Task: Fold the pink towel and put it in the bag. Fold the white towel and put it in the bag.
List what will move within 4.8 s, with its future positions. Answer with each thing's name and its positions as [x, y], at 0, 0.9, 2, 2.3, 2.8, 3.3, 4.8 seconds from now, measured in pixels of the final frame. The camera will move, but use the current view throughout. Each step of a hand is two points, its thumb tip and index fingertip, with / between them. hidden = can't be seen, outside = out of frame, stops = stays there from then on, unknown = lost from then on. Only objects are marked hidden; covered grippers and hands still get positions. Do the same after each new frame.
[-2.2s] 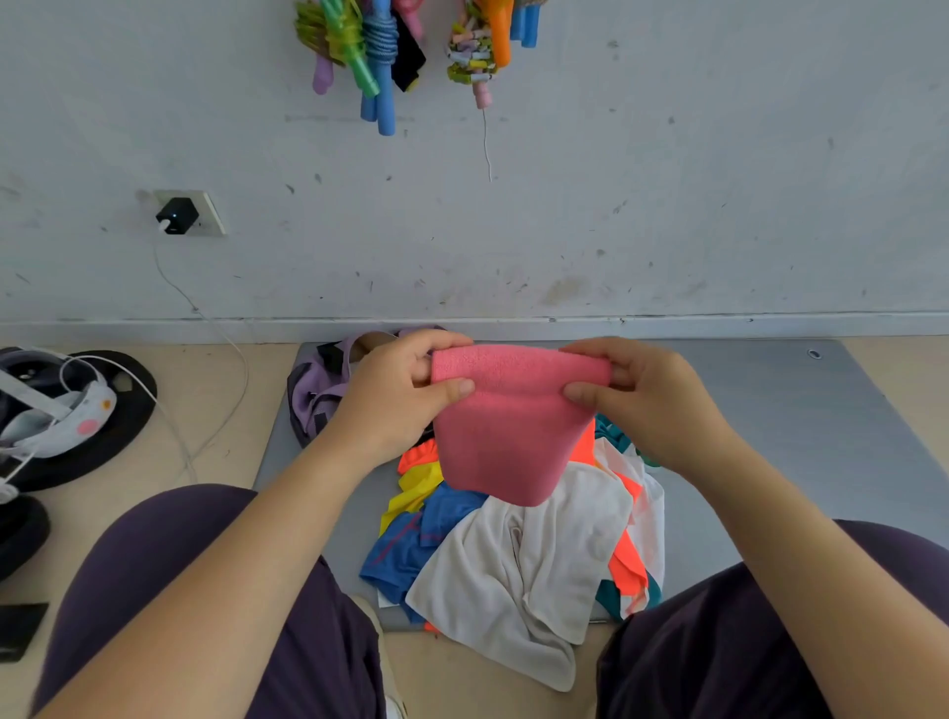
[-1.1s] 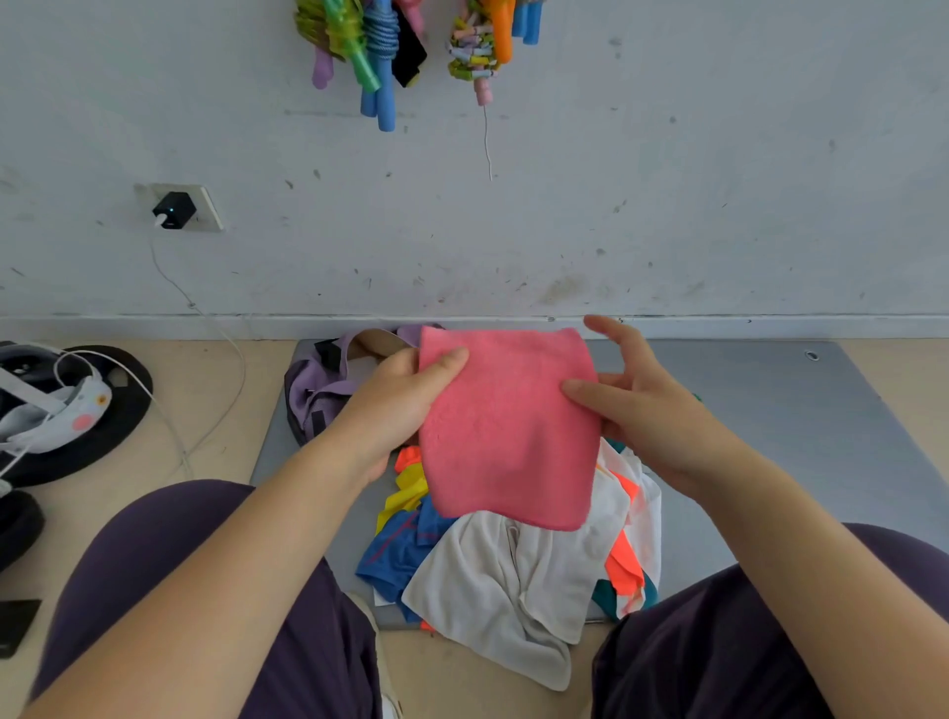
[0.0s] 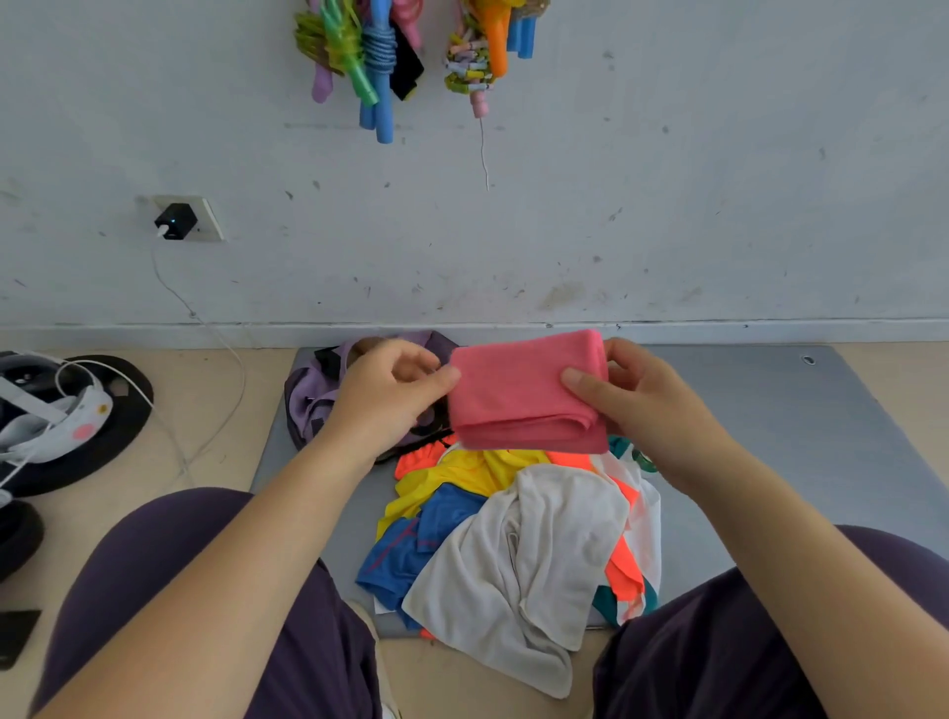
pink towel: [528, 393] [469, 340] [401, 376] [402, 382] [396, 346] hidden hidden
white towel: [519, 571] [519, 571] [519, 571] [519, 571] [519, 571] [519, 571] [573, 475]
purple duffel bag: [334, 385] [360, 374] [375, 380] [376, 381] [380, 358] [402, 354] [378, 345]
left hand: [458, 363]/[444, 366] [383, 317]/[369, 339] [371, 384]/[349, 351] [373, 383]/[350, 346] [356, 366]/[342, 334] [391, 375]/[381, 348] [529, 359]/[506, 364]
right hand: [564, 375]/[567, 370] [460, 335]/[470, 342] [398, 365]/[407, 356] [388, 368]/[403, 364] [418, 333]/[429, 313] [458, 352]/[461, 340] [538, 359]/[540, 353]

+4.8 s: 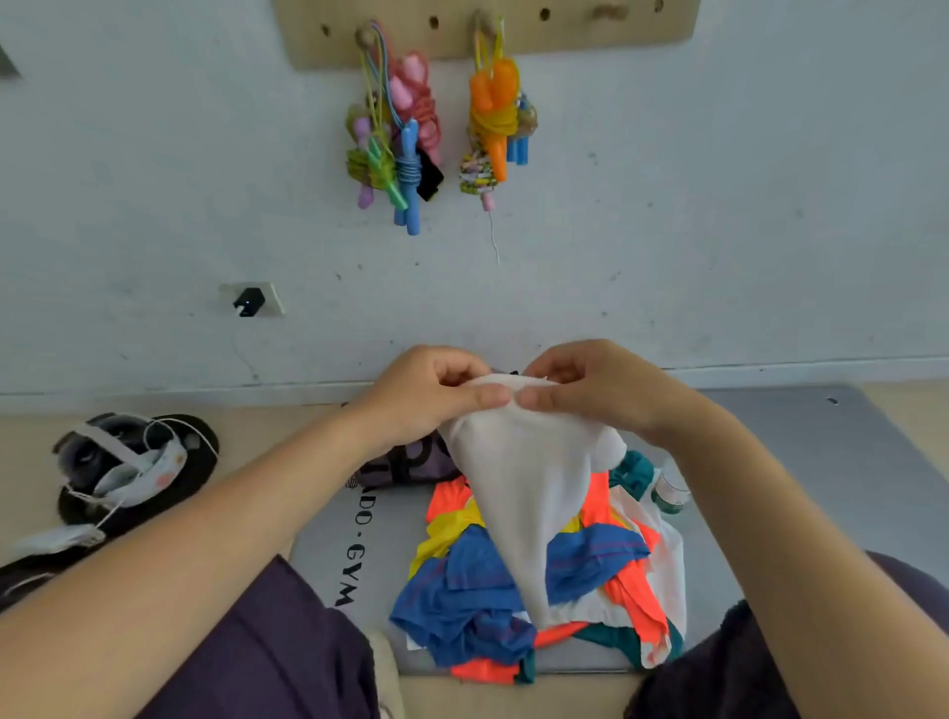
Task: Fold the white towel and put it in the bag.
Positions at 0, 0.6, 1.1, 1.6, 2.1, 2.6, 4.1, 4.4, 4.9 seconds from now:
white towel: [526, 467] [482, 504] [505, 460] [483, 459] [485, 516] [463, 491] [474, 508] [468, 543] [497, 461]
left hand: [511, 396]/[495, 400] [470, 415]/[463, 412] [453, 370]/[455, 382] [463, 382]/[464, 398] [499, 399]/[487, 424] [498, 412]/[492, 430] [499, 422]/[493, 439] [498, 416]/[491, 431] [483, 415]/[476, 431]
right hand: [519, 396]/[522, 392] [501, 405]/[508, 416] [515, 403]/[518, 414] [547, 388]/[533, 376] [520, 415]/[521, 422] [499, 437]/[489, 418] [504, 427]/[504, 428] [498, 440]/[490, 435] [525, 415]/[517, 399]

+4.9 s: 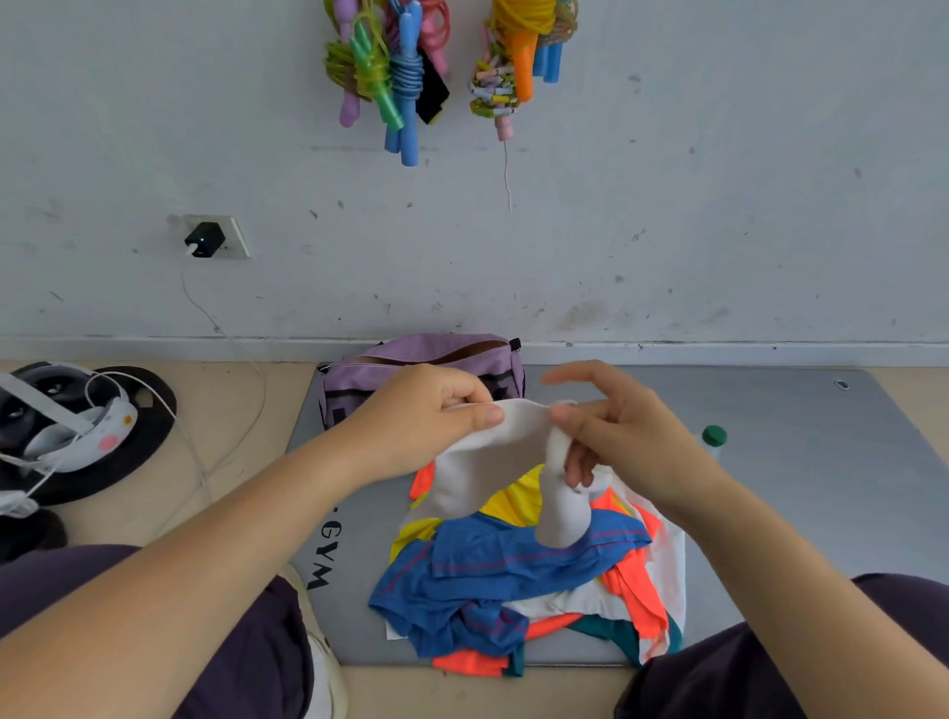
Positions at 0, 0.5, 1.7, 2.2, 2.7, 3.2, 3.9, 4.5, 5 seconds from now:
white towel: [504, 452] [490, 542] [513, 500] [521, 539] [537, 515] [505, 537] [501, 472] [489, 444] [509, 465]
left hand: [501, 409]/[491, 429] [499, 395]/[502, 413] [504, 401]/[503, 409] [523, 410]/[542, 418] [535, 425]/[550, 422] [519, 412]/[520, 409] [448, 359]/[452, 369] [390, 406]/[391, 410] [392, 373]/[378, 382]
right hand: [553, 409]/[545, 388] [541, 418]/[541, 429] [505, 470]/[515, 473] [525, 418]/[545, 424] [528, 424]/[549, 411] [531, 442]/[532, 437] [568, 445]/[577, 444] [614, 402]/[604, 399] [620, 380]/[637, 397]

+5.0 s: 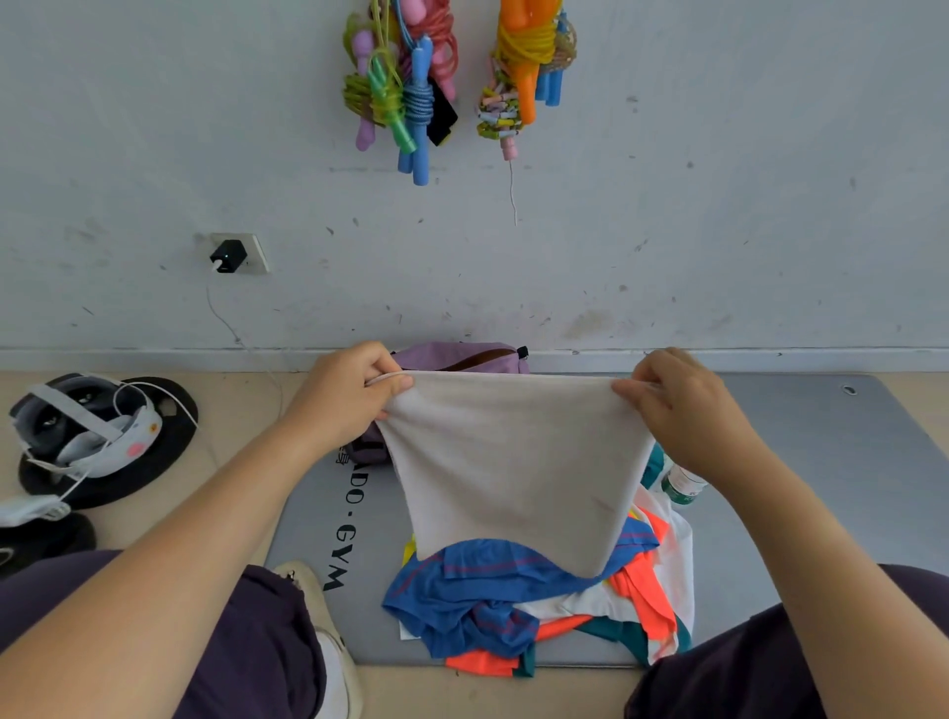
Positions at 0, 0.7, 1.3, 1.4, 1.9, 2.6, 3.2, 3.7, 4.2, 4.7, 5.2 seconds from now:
white towel: [516, 463] [511, 463] [516, 520] [522, 521] [519, 494] [529, 456] [530, 439] [511, 421] [522, 458] [517, 459] [523, 452]
left hand: [407, 377]/[394, 385] [389, 342]/[371, 364] [515, 417]/[522, 420] [524, 414]/[525, 423] [539, 438]/[535, 421] [466, 393]/[471, 392] [471, 343]/[478, 350] [492, 394]/[503, 385] [483, 379]/[492, 359] [484, 396]/[489, 349] [483, 400]/[478, 387]
right hand: [620, 382]/[636, 398] [626, 374]/[645, 384] [539, 434]/[536, 431] [537, 430]/[542, 434] [535, 439]/[547, 429] [589, 398]/[603, 399] [595, 365]/[602, 385] [579, 400]/[554, 396] [576, 385]/[567, 343] [577, 401]/[572, 358] [578, 410]/[579, 403]

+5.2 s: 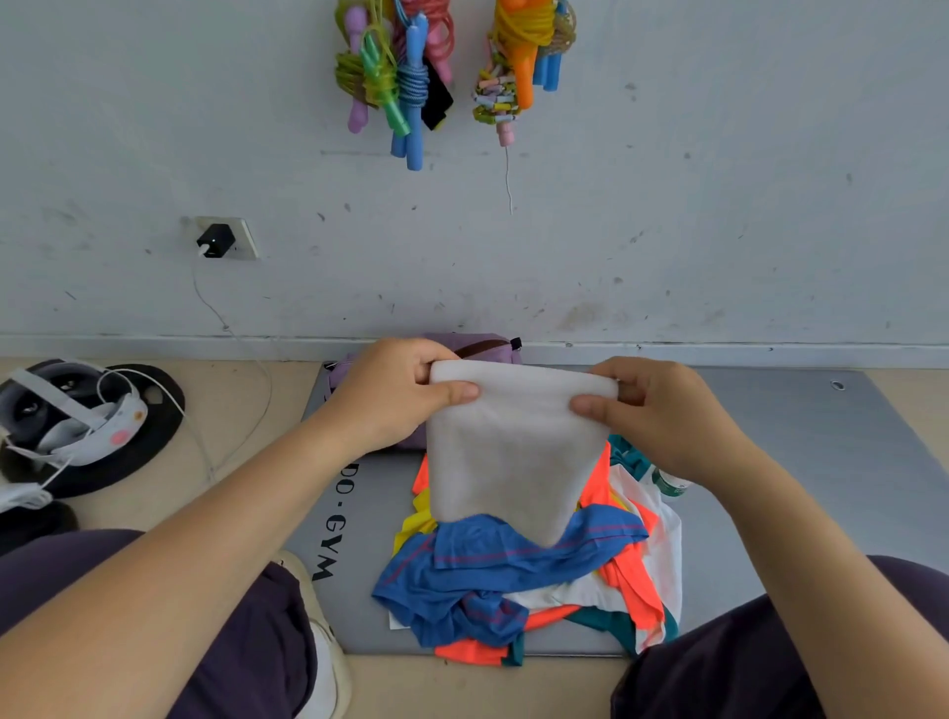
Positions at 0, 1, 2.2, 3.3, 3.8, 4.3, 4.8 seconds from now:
white towel: [516, 442] [503, 419] [489, 383] [461, 321] [442, 364] [477, 384] [471, 361]
purple duffel bag: [437, 353] [437, 353] [437, 353] [419, 378] [423, 391] [424, 383] [431, 393]
left hand: [476, 388]/[471, 375] [475, 349]/[479, 356] [505, 367]/[522, 398] [401, 377]/[392, 352] [401, 379]/[376, 362] [418, 381]/[395, 333] [424, 386]/[404, 339]
right hand: [573, 400]/[573, 393] [569, 400]/[580, 316] [479, 464]/[513, 428] [454, 317]/[460, 320] [454, 368]/[454, 364] [474, 372]/[492, 370] [463, 377]/[484, 351]

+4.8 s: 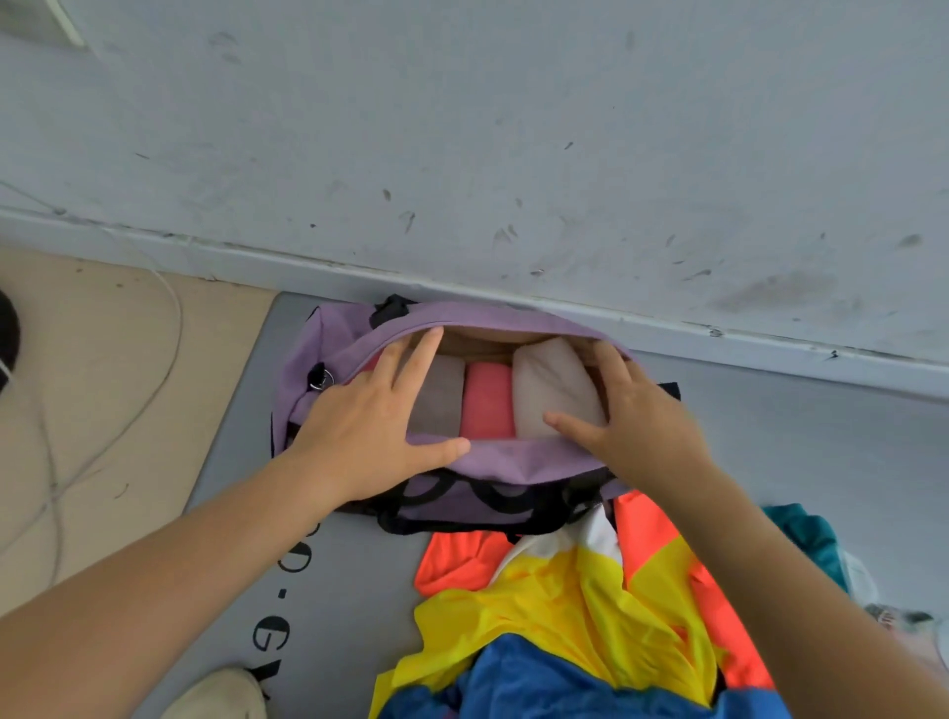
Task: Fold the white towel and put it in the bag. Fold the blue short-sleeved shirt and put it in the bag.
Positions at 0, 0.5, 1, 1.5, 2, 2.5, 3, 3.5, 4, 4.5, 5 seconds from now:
blue short-sleeved shirt: [549, 686] [549, 686] [549, 686] outside outside hidden hidden hidden hidden hidden hidden
purple duffel bag: [474, 437] [464, 458] hidden hidden hidden hidden hidden hidden hidden hidden hidden
left hand: [466, 441]/[433, 319] [469, 417]/[441, 361] [572, 607]/[563, 597] [584, 673]/[578, 685] unknown
right hand: [545, 413]/[590, 352] [578, 388]/[592, 347] [633, 636]/[673, 659] [630, 693]/outside unknown

